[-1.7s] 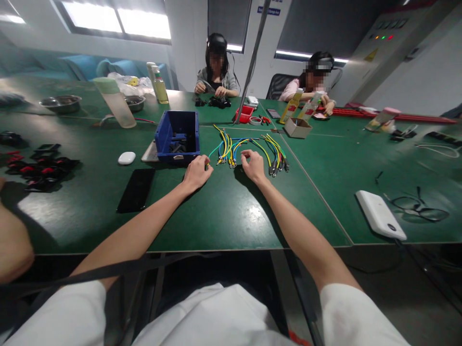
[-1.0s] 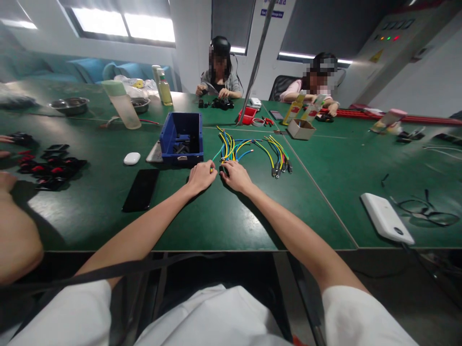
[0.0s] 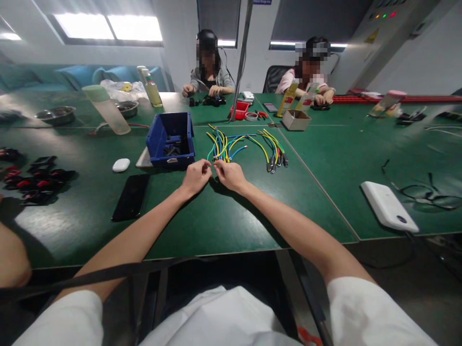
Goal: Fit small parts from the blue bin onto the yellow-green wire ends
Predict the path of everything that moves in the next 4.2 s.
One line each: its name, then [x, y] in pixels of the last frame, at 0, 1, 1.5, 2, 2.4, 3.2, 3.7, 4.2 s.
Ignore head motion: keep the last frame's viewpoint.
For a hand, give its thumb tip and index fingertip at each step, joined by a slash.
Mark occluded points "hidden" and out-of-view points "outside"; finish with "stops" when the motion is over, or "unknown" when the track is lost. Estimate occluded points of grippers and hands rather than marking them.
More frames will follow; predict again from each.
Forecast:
yellow and green wires: [210, 152] [208, 155] [208, 155] [204, 151] [199, 151] [198, 143] [222, 152] [231, 137]
left hand: [210, 170]/[211, 168] [210, 175]/[210, 172] [209, 168]/[209, 171] [199, 159]/[202, 155] [194, 156]/[196, 153] [196, 164]/[204, 158] [211, 176]/[222, 171] [212, 176]/[221, 175]
right hand: [215, 168]/[214, 166] [218, 170]/[215, 161] [217, 171]/[213, 165] [218, 172]/[213, 166] [217, 171]/[223, 157] [218, 166]/[220, 158] [220, 164]/[211, 160] [219, 161]/[216, 162]

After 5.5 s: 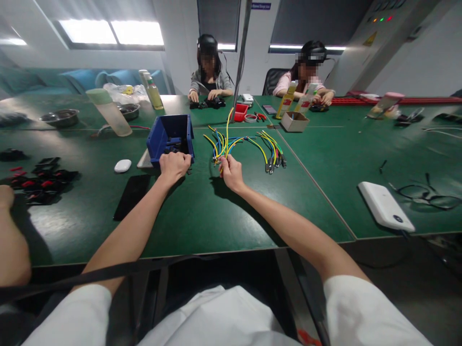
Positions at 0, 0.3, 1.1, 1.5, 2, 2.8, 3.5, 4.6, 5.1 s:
small dark sleeve: hidden hidden hidden hidden hidden [186, 149] [205, 164] [213, 168] [215, 169]
left hand: [187, 155]/[183, 161] [188, 156]/[184, 155] [188, 156]/[183, 159] [188, 155]/[182, 160] [189, 155]/[183, 159] [186, 154]/[189, 150] [207, 166]/[209, 165] [213, 170]/[214, 169] [215, 173]/[216, 170]

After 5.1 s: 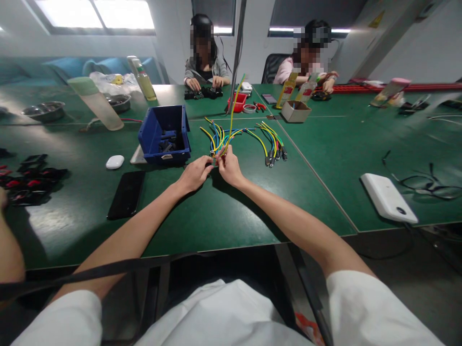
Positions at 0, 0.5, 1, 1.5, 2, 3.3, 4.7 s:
yellow and green wires: [232, 117] [234, 122] [237, 126] stops

